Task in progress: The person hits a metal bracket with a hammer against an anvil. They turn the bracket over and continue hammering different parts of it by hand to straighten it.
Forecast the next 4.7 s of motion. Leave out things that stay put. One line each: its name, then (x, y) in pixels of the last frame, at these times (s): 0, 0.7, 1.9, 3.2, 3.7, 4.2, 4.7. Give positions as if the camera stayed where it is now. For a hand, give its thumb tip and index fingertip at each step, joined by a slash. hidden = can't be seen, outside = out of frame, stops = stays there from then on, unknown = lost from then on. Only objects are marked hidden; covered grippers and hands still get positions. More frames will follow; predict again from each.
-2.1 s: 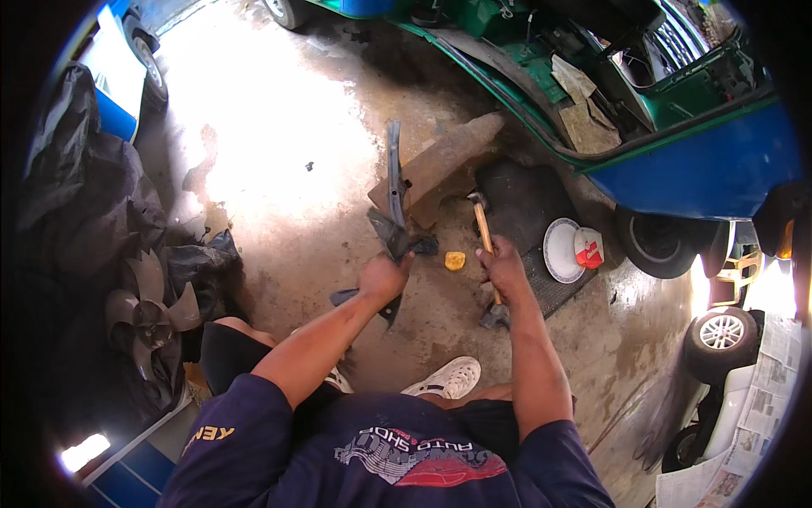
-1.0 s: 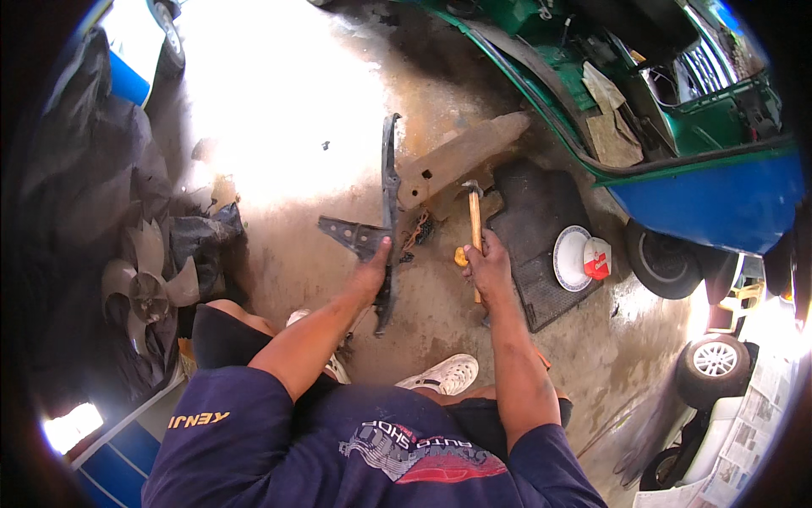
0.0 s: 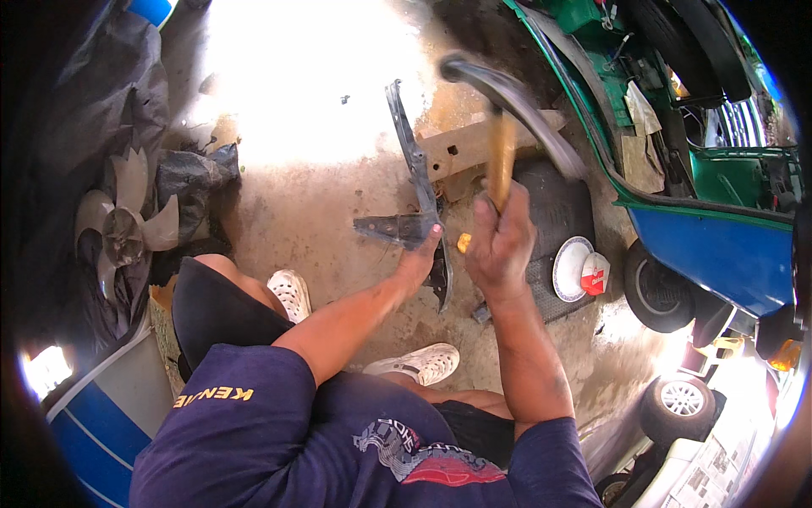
dark metal bracket with holes: (425, 210) (423, 207) (429, 201) (428, 194) (436, 211) (427, 215) (436, 228)
wooden-handled hammer: (501, 155) (489, 161) (344, 233) (382, 202) (472, 180) (493, 146) (462, 187)
left hand: (439, 226)/(428, 229) (435, 226)/(430, 231) (443, 239)/(448, 230) (446, 236)/(447, 235) (449, 225)/(443, 227) (438, 235)/(433, 240) (447, 251)/(443, 250)
right hand: (471, 200)/(481, 185) (472, 206)/(482, 210) (412, 248)/(415, 232) (443, 223)/(451, 214) (479, 209)/(494, 201) (473, 180)/(485, 183) (463, 214)/(477, 217)

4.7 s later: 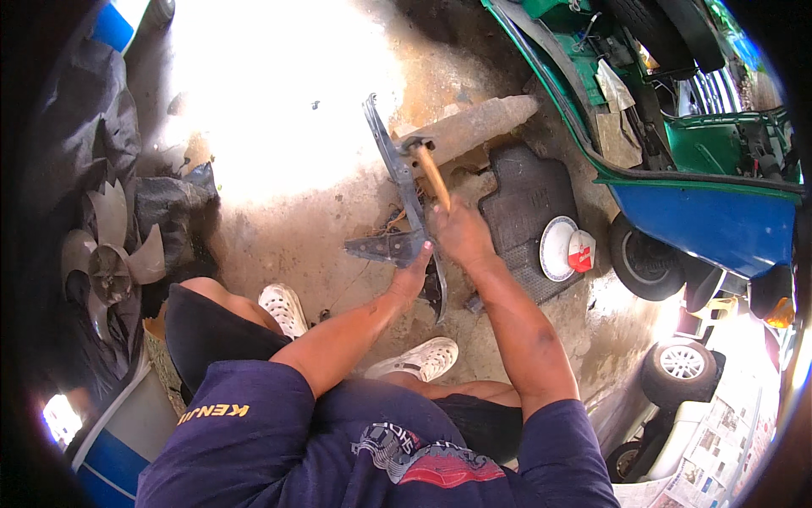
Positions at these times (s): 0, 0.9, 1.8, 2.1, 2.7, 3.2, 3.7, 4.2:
dark metal bracket with holes: (414, 222) (402, 215) (390, 191) (393, 195) (404, 152) (393, 196) (375, 207) (421, 140)
wooden-handled hammer: (434, 179) (426, 194) (464, 185) (510, 203) (487, 218) (425, 258) stops
left hand: (428, 243)/(423, 242) (415, 234)/(411, 242) (403, 202)/(403, 210) (414, 205)/(404, 211) (356, 183)/(359, 173) (351, 183)/(359, 176) (329, 180)/(348, 170) (233, 195)/(228, 186)
right hand: (438, 205)/(453, 206) (433, 221)/(448, 217) (444, 218)/(455, 216) (488, 237)/(493, 241) (486, 254)/(493, 249) (508, 257)/(538, 224) (463, 263)/(472, 246) (502, 248)/(524, 230)

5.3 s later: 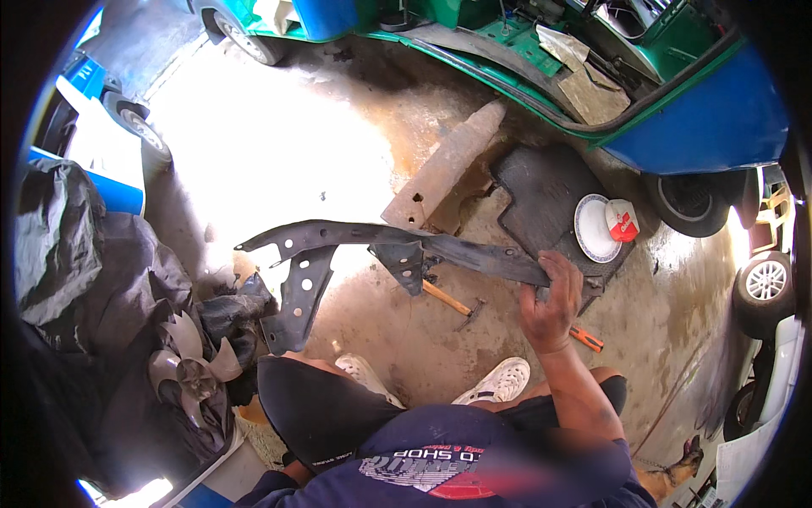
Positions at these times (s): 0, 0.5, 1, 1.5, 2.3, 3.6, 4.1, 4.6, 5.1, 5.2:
dark metal bracket with holes: (391, 244) (391, 250) (386, 222) (359, 209) (384, 216) (409, 221) (463, 220) (428, 240) stops
left hand: (293, 371)/(303, 372) (287, 370)/(299, 371) (262, 315)/(265, 307) (371, 259)/(363, 239) (386, 277)/(381, 244) (418, 292)/(415, 283) (446, 295)/(441, 259) (459, 298)/(461, 286) (455, 294)/(453, 274) (446, 287)/(444, 264)
right hand: (533, 284)/(542, 261) (534, 285)/(542, 261) (526, 265)/(539, 238) (466, 282)/(481, 258) (458, 315)/(473, 278) (468, 308)/(478, 289) (460, 338)/(441, 332) (444, 358)/(432, 354) (450, 355)/(429, 352) (452, 354)/(430, 352)

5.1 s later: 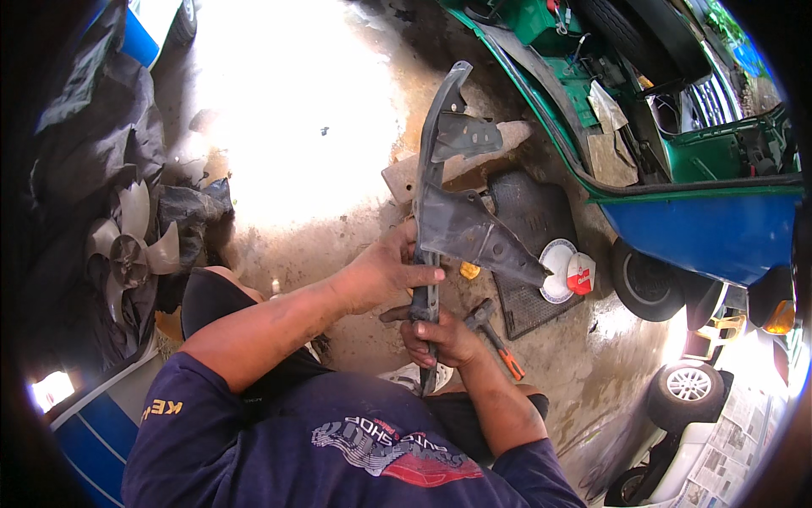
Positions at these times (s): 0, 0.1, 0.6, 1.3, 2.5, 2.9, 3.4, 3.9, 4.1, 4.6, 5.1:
dark metal bracket with holes: (435, 213) (436, 211) (418, 210) (365, 234) (393, 160) (412, 168) (414, 175) (403, 172) (407, 172) (404, 171) (400, 178)
sledgehammer with orange and black handle: (495, 342) (495, 342) (495, 342) (495, 342) (495, 342) (495, 342) (495, 349) (478, 276) (478, 236) (434, 198) (407, 188)
left hand: (442, 270)/(443, 251) (436, 260)/(439, 238) (389, 195)/(397, 191) (255, 112)/(240, 59) (370, 207)/(360, 223) (377, 210)/(362, 224) (368, 213)/(354, 228) (373, 215)/(360, 235) (377, 217)/(364, 236) (382, 210)/(372, 228) (385, 211)/(373, 229)
right hand: (413, 327)/(385, 319) (416, 326)/(386, 318) (411, 318)/(393, 303) (437, 313)/(441, 288) (463, 279)/(473, 274) (471, 314)/(488, 304) (476, 339)/(487, 333) (465, 272)/(468, 285) (463, 228)/(468, 234) (438, 200)/(451, 207) (425, 194)/(432, 191)

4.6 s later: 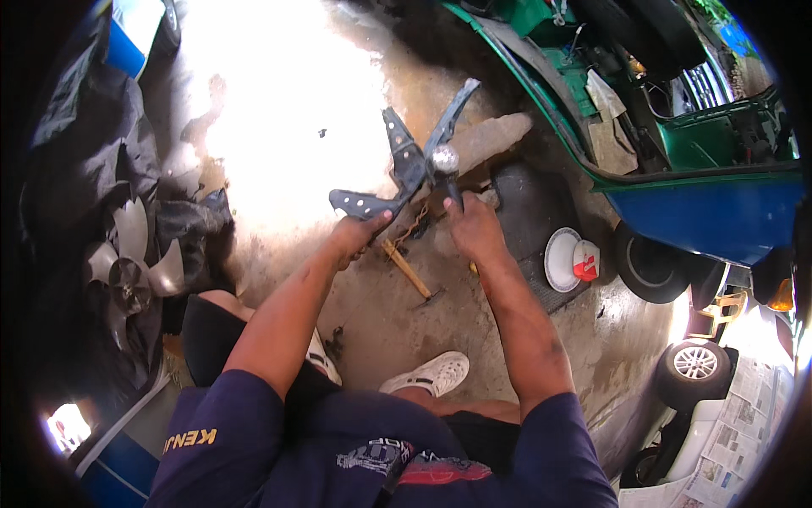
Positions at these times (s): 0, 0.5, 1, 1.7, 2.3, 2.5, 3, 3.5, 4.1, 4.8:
sledgehammer with orange and black handle: (457, 201) (442, 195) (519, 160) (512, 293) (488, 315) (488, 321) (490, 321) (504, 274) (591, 106) (570, 120)
left hand: (392, 213)/(382, 231) (396, 214)/(384, 233) (387, 216)/(370, 225) (367, 210)/(350, 211) (340, 212)/(344, 186) (343, 211)/(347, 176) (370, 234)/(366, 215) (390, 235)/(381, 210) (384, 243)/(380, 217) (388, 241)/(382, 214)
right hand: (451, 200)/(462, 206) (440, 195)/(446, 192) (496, 153)/(495, 158) (504, 270)/(497, 278) (479, 307)/(482, 305) (478, 316)/(480, 313) (479, 317)/(481, 316) (490, 271)/(486, 271) (571, 132)/(565, 111) (555, 138)/(547, 142)

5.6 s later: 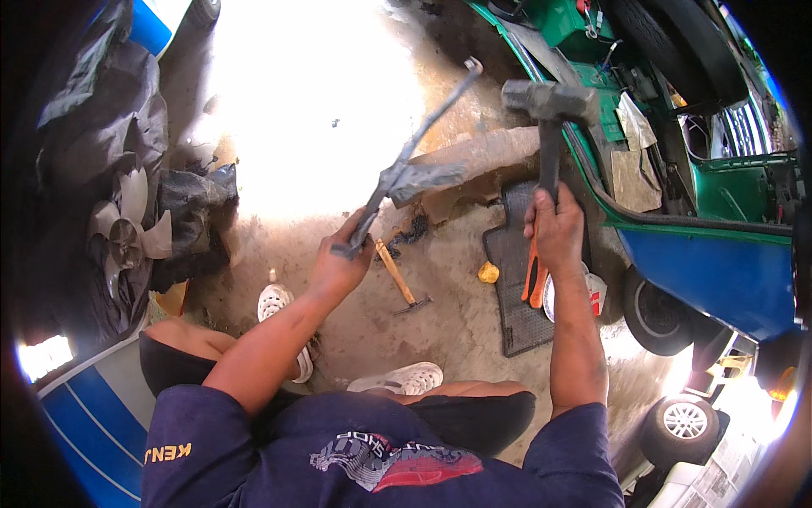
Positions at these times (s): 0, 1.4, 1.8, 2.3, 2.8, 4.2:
dark metal bracket with holes: (396, 174) (404, 176) (387, 183) (335, 163) (374, 179) (379, 183)
sledgehammer with orange and black handle: (548, 178) (475, 295) (465, 297) (467, 296) (446, 310) (475, 229)
left hand: (369, 241)/(366, 213) (356, 244)/(350, 193) (321, 238)/(321, 190) (238, 192)/(254, 151) (294, 196)/(307, 165) (296, 197)/(308, 177)
right hand: (540, 189)/(537, 198) (474, 306)/(484, 303) (470, 311)/(478, 303) (465, 312)/(473, 308) (446, 327)/(450, 322) (458, 240)/(467, 236)

